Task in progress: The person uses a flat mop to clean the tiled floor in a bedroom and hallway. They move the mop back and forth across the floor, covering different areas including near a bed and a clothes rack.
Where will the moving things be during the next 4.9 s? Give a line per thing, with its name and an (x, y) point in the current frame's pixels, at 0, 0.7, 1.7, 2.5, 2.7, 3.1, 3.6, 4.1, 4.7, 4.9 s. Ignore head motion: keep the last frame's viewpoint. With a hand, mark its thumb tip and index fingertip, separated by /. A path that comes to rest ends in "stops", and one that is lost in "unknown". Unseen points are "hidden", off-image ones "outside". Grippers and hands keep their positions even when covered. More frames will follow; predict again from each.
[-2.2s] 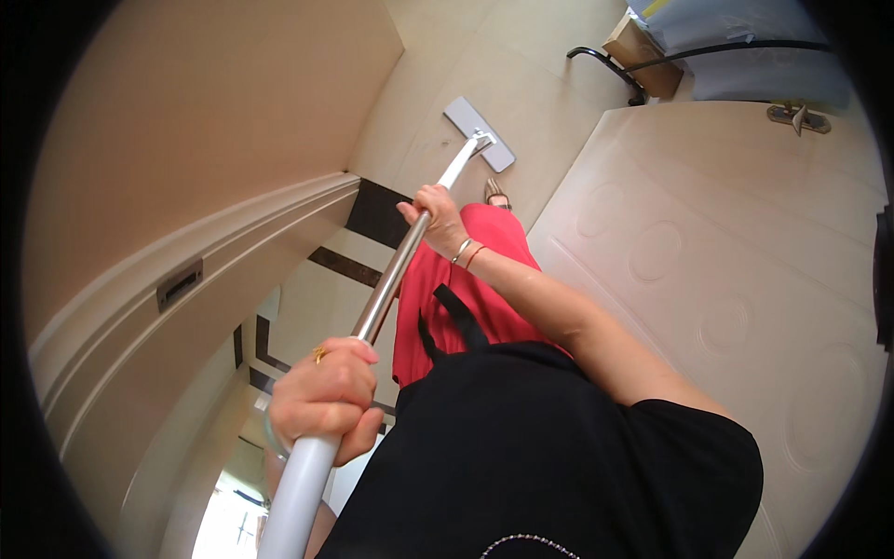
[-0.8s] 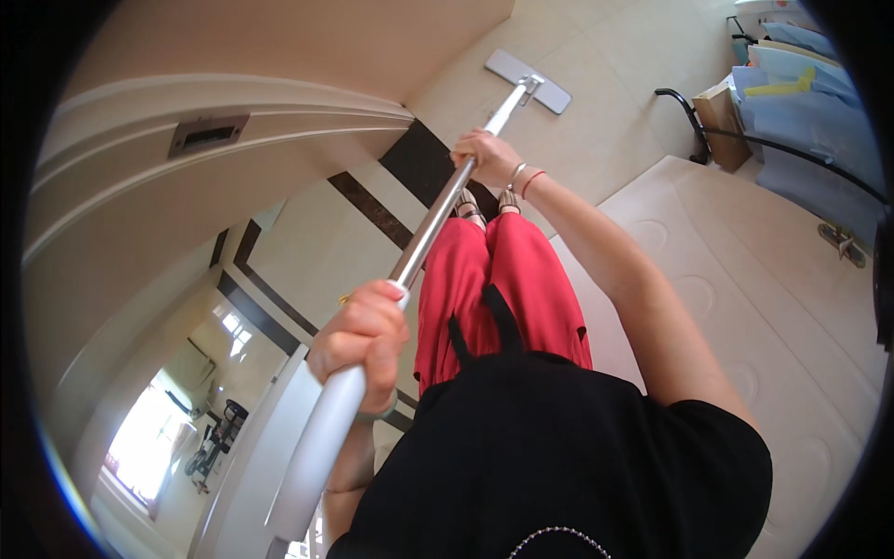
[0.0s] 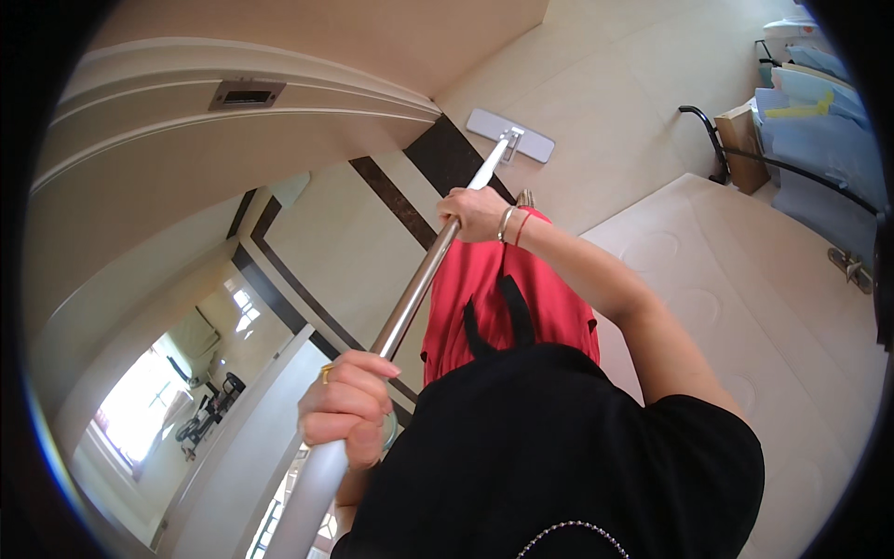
white and silver flat mop: (436, 256) (406, 269) (384, 287) (310, 354) (317, 350) (384, 286) (346, 317) (326, 345) (433, 257) (429, 279)
left hand: (366, 415)/(363, 422) (349, 383)/(341, 396) (329, 383)/(322, 390) (255, 454)/(257, 458) (256, 451)/(259, 452) (329, 388)/(322, 395) (295, 419)/(290, 426) (261, 446)/(267, 449) (374, 357)/(372, 365) (372, 389)/(362, 397)
right hand: (458, 225)/(452, 219) (436, 221)/(436, 220) (427, 229)/(427, 228) (341, 324)/(337, 322) (351, 320)/(348, 316) (424, 231)/(421, 229) (383, 269)/(376, 270) (356, 318)/(356, 314) (469, 200)/(470, 199) (461, 225)/(463, 226)

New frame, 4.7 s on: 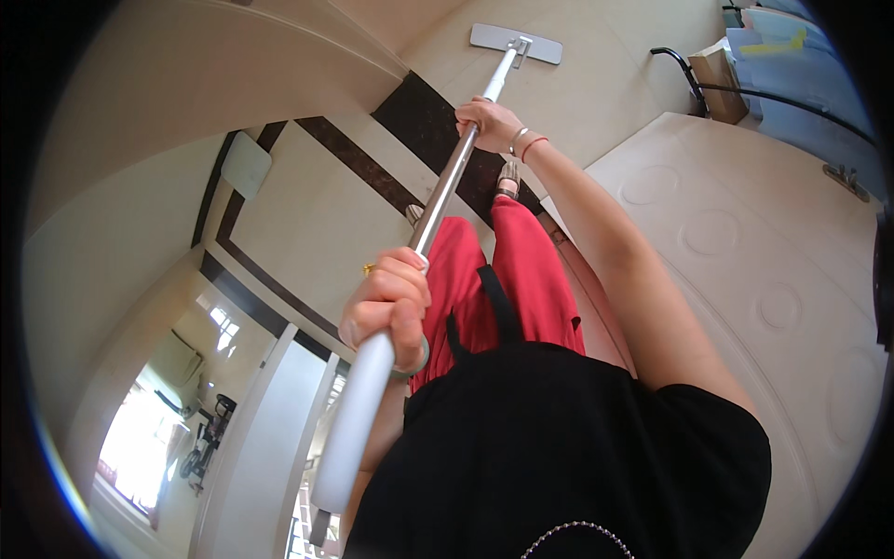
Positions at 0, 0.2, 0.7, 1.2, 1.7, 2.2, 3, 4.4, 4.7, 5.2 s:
white and silver flat mop: (448, 182) (448, 209) (336, 328) (436, 240) (577, 181) (471, 243) (604, 168) (401, 319) (434, 282) (355, 356)
left hand: (408, 302)/(404, 317) (411, 354)/(397, 370) (288, 487)/(282, 497) (375, 406)/(369, 418) (623, 322)/(603, 331) (555, 488)/(509, 503) (638, 239)/(630, 247) (378, 462)/(357, 467) (403, 398)/(388, 409) (330, 495)/(321, 502)
right hand: (468, 133)/(470, 132) (463, 162)/(466, 162) (352, 288)/(349, 283) (450, 204)/(447, 199) (543, 142)/(552, 147) (428, 215)/(430, 210) (594, 131)/(594, 131) (426, 248)/(428, 248) (462, 208)/(464, 210) (377, 299)/(372, 299)

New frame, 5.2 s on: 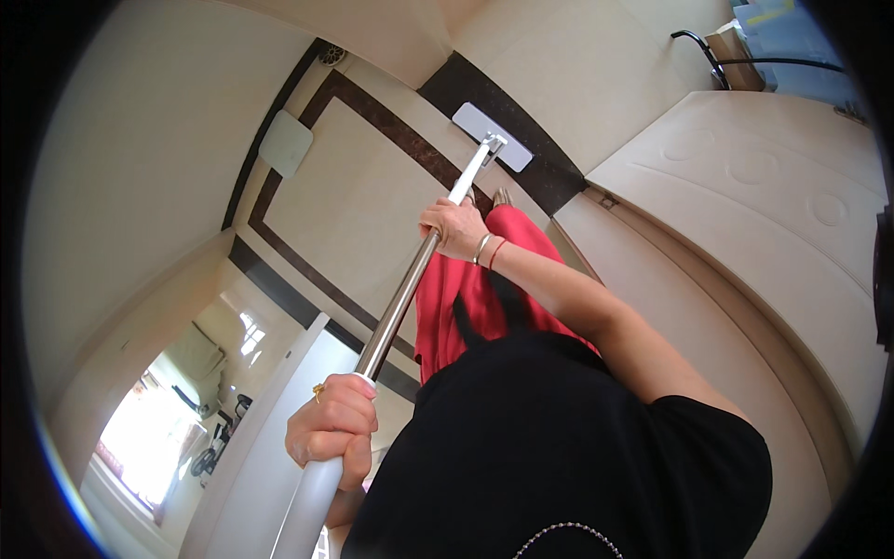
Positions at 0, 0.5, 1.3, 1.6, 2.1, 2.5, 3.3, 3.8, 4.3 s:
white and silver flat mop: (420, 263) (472, 211) (357, 294) (361, 316) (455, 245) (407, 296) (433, 314) (481, 292) (437, 326)
left hand: (378, 432)/(362, 445) (462, 330)/(444, 342) (302, 437)/(295, 446) (292, 456)/(293, 463) (414, 354)/(403, 363) (349, 416)/(346, 423) (388, 453)/(380, 460) (452, 413)/(441, 420) (387, 446)/(375, 449)
right hand: (436, 233)/(431, 231) (487, 164)/(488, 162) (389, 259)/(380, 256) (396, 283)/(390, 279) (482, 197)/(480, 195) (435, 244)/(434, 247) (453, 266)/(449, 263) (493, 232)/(495, 233) (451, 273)/(457, 275)

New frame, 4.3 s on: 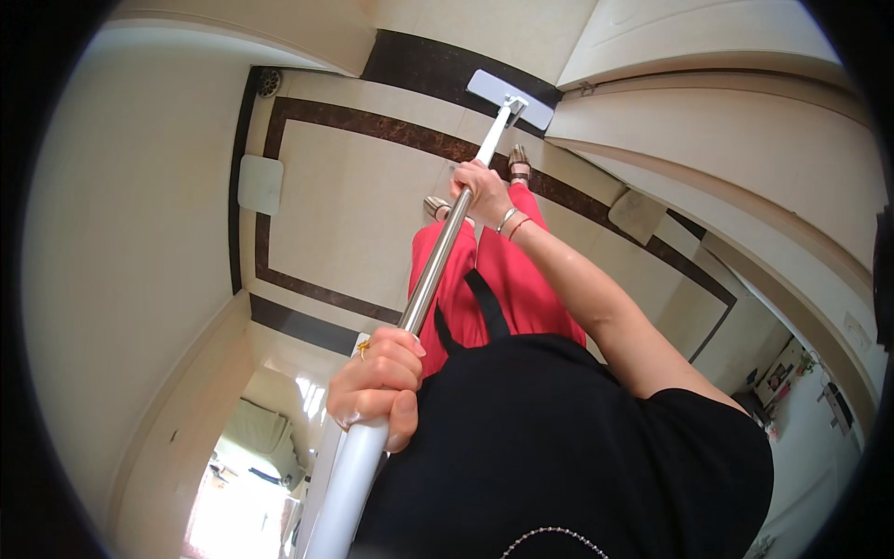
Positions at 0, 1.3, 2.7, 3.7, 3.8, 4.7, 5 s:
white and silver flat mop: (450, 231) (434, 136) (379, 214) (382, 300) (387, 296) (438, 224) (366, 283)
left hand: (422, 391)/(406, 402) (444, 242)/(429, 260) (354, 391)/(351, 402) (359, 492)/(344, 499) (363, 480)/(349, 488) (411, 378)/(394, 393) (315, 465)/(306, 470)
right hand: (453, 196)/(461, 193) (428, 94)/(436, 95) (408, 186)/(398, 186) (408, 273)/(403, 269) (414, 259)/(408, 256) (449, 187)/(452, 186) (386, 245)/(388, 246)

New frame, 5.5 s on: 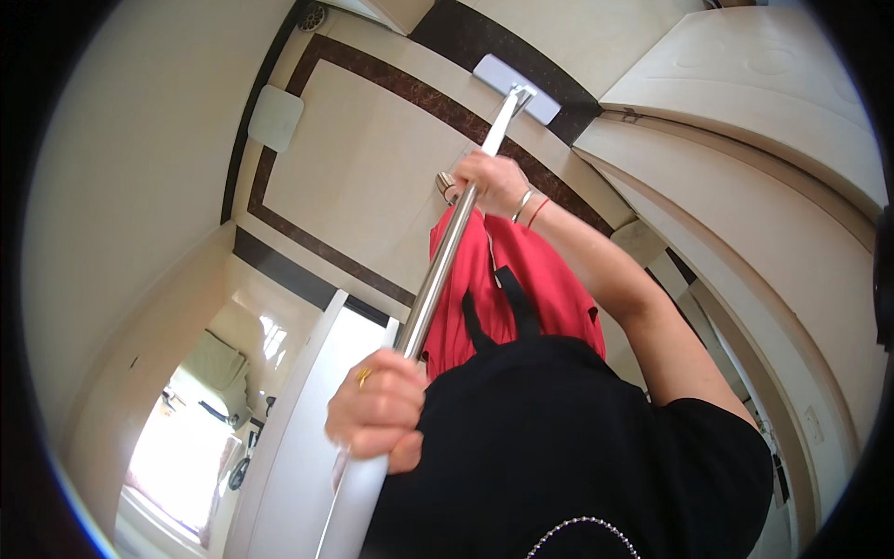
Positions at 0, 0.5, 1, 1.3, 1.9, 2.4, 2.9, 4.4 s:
white and silver flat mop: (457, 226) (480, 193) (439, 294) (479, 255) (419, 298) (388, 381) (441, 263) (436, 212)
left hand: (428, 427)/(406, 432) (462, 323)/(450, 342) (433, 501)/(419, 506) (484, 444)/(462, 450) (402, 439)/(402, 446) (366, 513)/(368, 514) (438, 401)/(423, 413) (428, 346)/(414, 365)
right hand: (468, 188)/(465, 185) (490, 136)/(493, 137) (443, 260)/(435, 258) (485, 201)/(479, 200) (434, 227)/(431, 228) (408, 336)/(405, 334) (454, 194)/(452, 194) (439, 134)/(448, 138)

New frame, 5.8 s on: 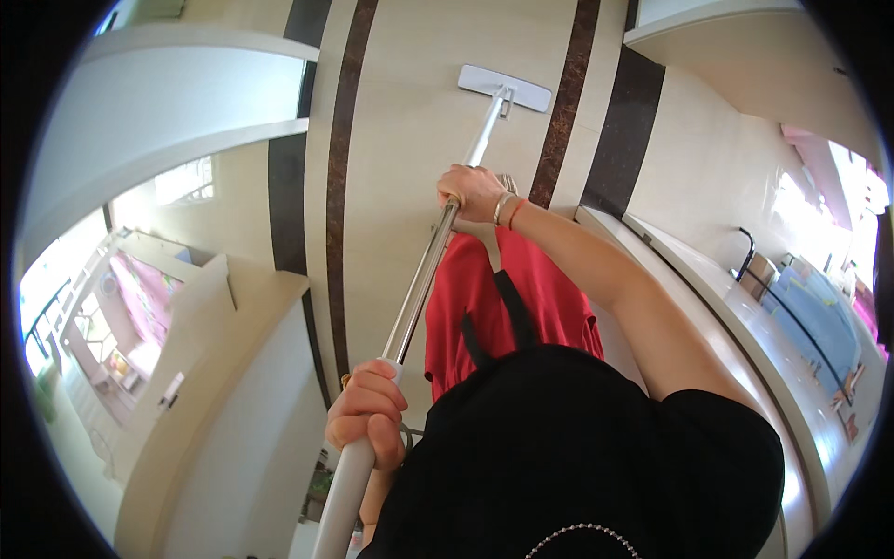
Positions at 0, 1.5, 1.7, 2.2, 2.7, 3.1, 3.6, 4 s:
white and silver flat mop: (439, 239) (346, 390) (350, 397) (400, 444) (457, 469) (457, 466) (441, 473) (471, 475)
left hand: (381, 407)/(378, 423) (355, 514)/(352, 518) (334, 508)/(351, 507) (420, 531)/(418, 536) (459, 530)/(464, 540) (441, 528)/(447, 532) (423, 530)/(429, 533) (453, 530)/(458, 532)
right hand: (449, 204)/(447, 202) (367, 333)/(374, 325) (367, 326)/(373, 320) (409, 389)/(412, 386) (466, 419)/(463, 421) (464, 415)/(463, 418) (456, 424)/(453, 425) (484, 427)/(480, 427)

